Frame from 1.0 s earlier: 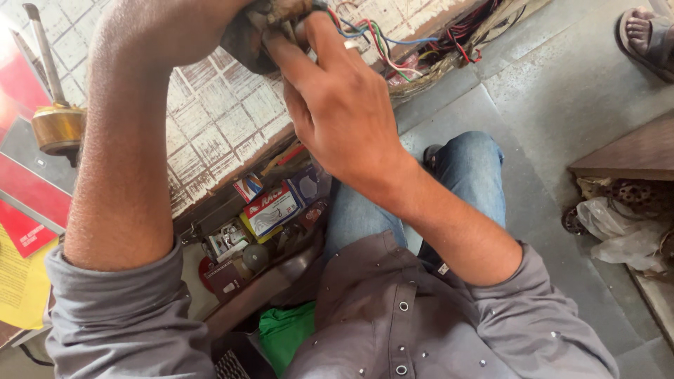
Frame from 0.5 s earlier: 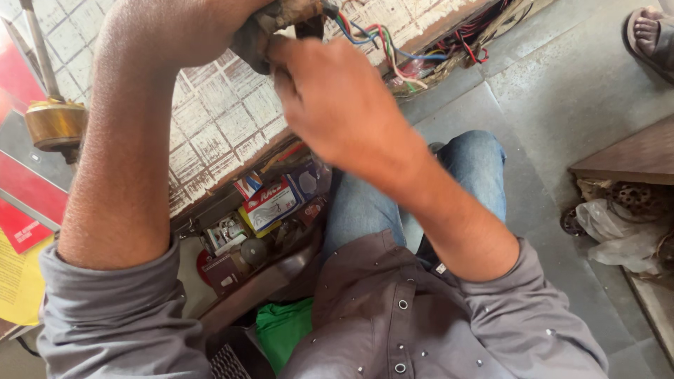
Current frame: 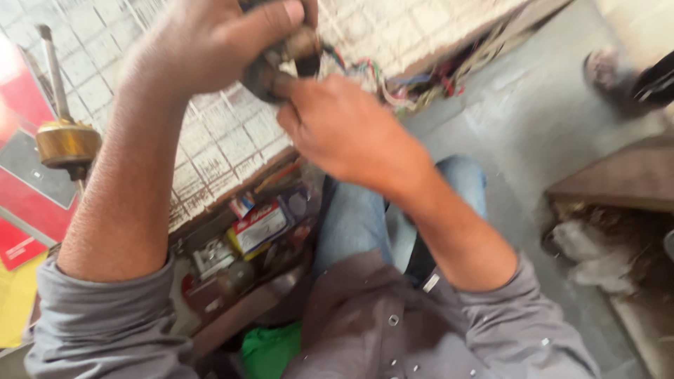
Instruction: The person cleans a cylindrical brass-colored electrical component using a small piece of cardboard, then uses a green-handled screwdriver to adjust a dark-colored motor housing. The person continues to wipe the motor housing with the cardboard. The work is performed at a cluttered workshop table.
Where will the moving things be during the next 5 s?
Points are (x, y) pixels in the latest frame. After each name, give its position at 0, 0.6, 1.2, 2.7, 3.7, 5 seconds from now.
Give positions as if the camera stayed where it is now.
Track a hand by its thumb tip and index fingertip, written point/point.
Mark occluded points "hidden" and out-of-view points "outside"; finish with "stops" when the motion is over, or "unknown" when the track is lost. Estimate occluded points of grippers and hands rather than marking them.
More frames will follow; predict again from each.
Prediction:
dark motor housing with colored wires: hidden (290, 51) (305, 27) (301, 40) (300, 43) (296, 38)
small piece of cardboard: (288, 71) (304, 63) hidden (347, 100) (317, 74) (317, 68)
right hand: (280, 104)/(284, 99) (296, 103)/(303, 87) (305, 73)/(305, 75) (362, 113)/(336, 92) (314, 113)/(306, 83) (310, 108)/(307, 71)

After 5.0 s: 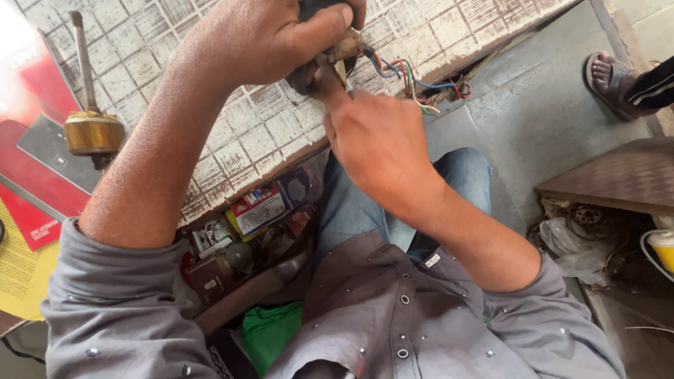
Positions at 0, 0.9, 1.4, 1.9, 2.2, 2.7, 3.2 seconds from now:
dark motor housing with colored wires: (323, 52) (323, 53) (326, 43) (329, 34) (339, 29) hidden hidden
small piece of cardboard: (337, 76) (336, 73) (347, 78) (400, 139) (405, 148) (386, 170) (372, 159)
right hand: (328, 112)/(327, 78) (322, 95)/(323, 79) (362, 109)/(349, 97) (426, 171)/(401, 146) (422, 171)/(403, 150) (382, 190)/(387, 168) (373, 169)/(386, 155)

